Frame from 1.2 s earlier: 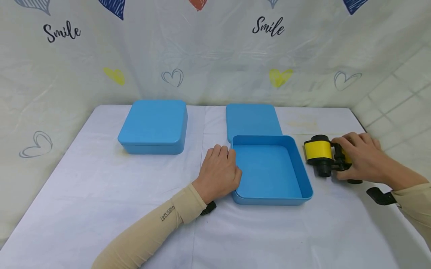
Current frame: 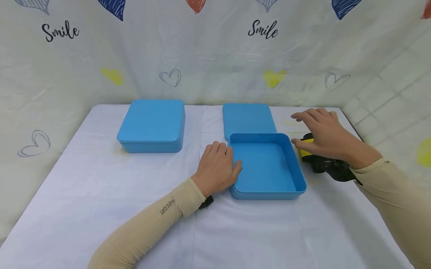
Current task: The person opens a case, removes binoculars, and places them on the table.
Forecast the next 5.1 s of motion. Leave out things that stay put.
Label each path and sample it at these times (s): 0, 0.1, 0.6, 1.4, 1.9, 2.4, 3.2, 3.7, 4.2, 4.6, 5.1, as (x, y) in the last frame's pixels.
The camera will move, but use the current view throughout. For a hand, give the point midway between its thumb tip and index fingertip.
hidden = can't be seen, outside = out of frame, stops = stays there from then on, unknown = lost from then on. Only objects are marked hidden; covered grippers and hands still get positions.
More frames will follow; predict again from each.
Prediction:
left hand: (237, 163) (238, 162) (210, 144) (161, 127) (140, 129) (134, 130) (133, 130) (133, 131) (133, 132) (132, 135) (131, 140)
right hand: (300, 131) (290, 128) (255, 121) (212, 118) (198, 120) (192, 123) (184, 127) (183, 128) (183, 129) (182, 131) (183, 136)

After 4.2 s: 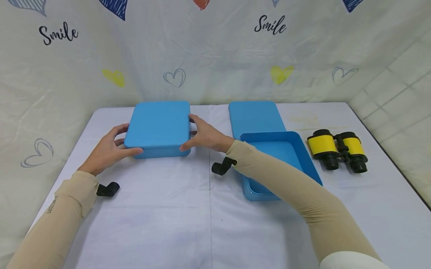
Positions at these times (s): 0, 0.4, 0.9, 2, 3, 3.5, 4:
blue square case base: (159, 138) (158, 141) (158, 146) (157, 158) (158, 169) (156, 176) (156, 180)
blue square case lid: (159, 124) (158, 127) (158, 132) (157, 143) (158, 154) (156, 161) (157, 166)
left hand: (139, 136) (138, 139) (137, 144) (135, 157) (134, 168) (133, 176) (131, 181)
right hand: (190, 130) (190, 133) (190, 138) (191, 150) (193, 161) (193, 168) (194, 171)

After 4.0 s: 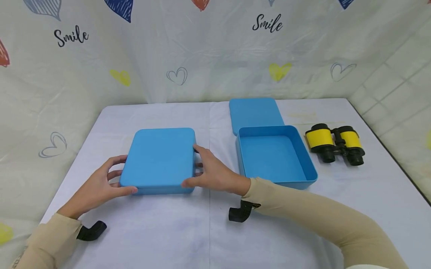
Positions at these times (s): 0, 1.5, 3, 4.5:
left hand: (136, 171) (137, 157) stops

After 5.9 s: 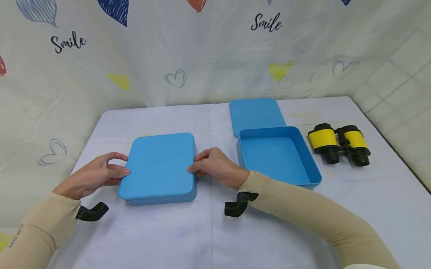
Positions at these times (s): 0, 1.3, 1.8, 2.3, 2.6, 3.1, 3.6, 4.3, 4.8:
blue square case lid: (159, 165) (158, 164) (155, 162) (155, 157) (155, 154) (156, 146) (157, 139) (160, 128) (163, 122)
left hand: (135, 166) (135, 165) (129, 163) (129, 157) (129, 153) (130, 147) (131, 140) (137, 127) (140, 120)
right hand: (197, 166) (196, 165) (194, 162) (195, 157) (195, 153) (195, 145) (195, 138) (196, 129) (198, 122)

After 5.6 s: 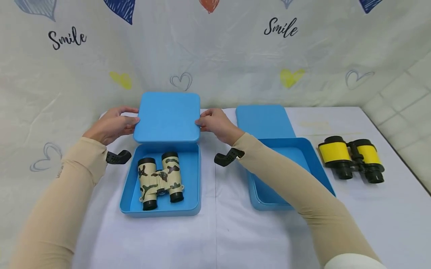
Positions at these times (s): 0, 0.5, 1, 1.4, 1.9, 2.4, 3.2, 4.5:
blue square case lid: (168, 117) (171, 117) (175, 118) (176, 123) (178, 127) stops
left hand: (144, 114) (149, 114) (152, 118) (155, 122) (157, 126) (159, 128) (147, 122) (138, 153)
right hand: (203, 119) (205, 119) (206, 121) (208, 127) (209, 131) (210, 133) (205, 128) (173, 156)

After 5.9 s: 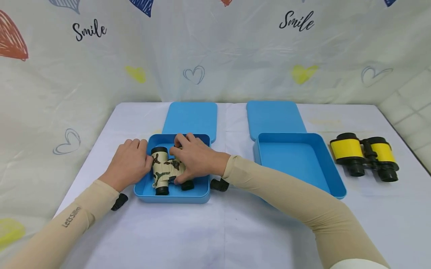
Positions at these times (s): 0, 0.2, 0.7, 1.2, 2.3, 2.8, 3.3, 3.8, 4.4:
camouflage binoculars: (172, 170) (172, 170) (172, 169) (172, 170) (175, 170) (175, 167) (177, 161) (181, 153) (196, 145)
right hand: (178, 169) (177, 170) (177, 172) (175, 174) (174, 176) (173, 171) (175, 164) (181, 157) (198, 150)

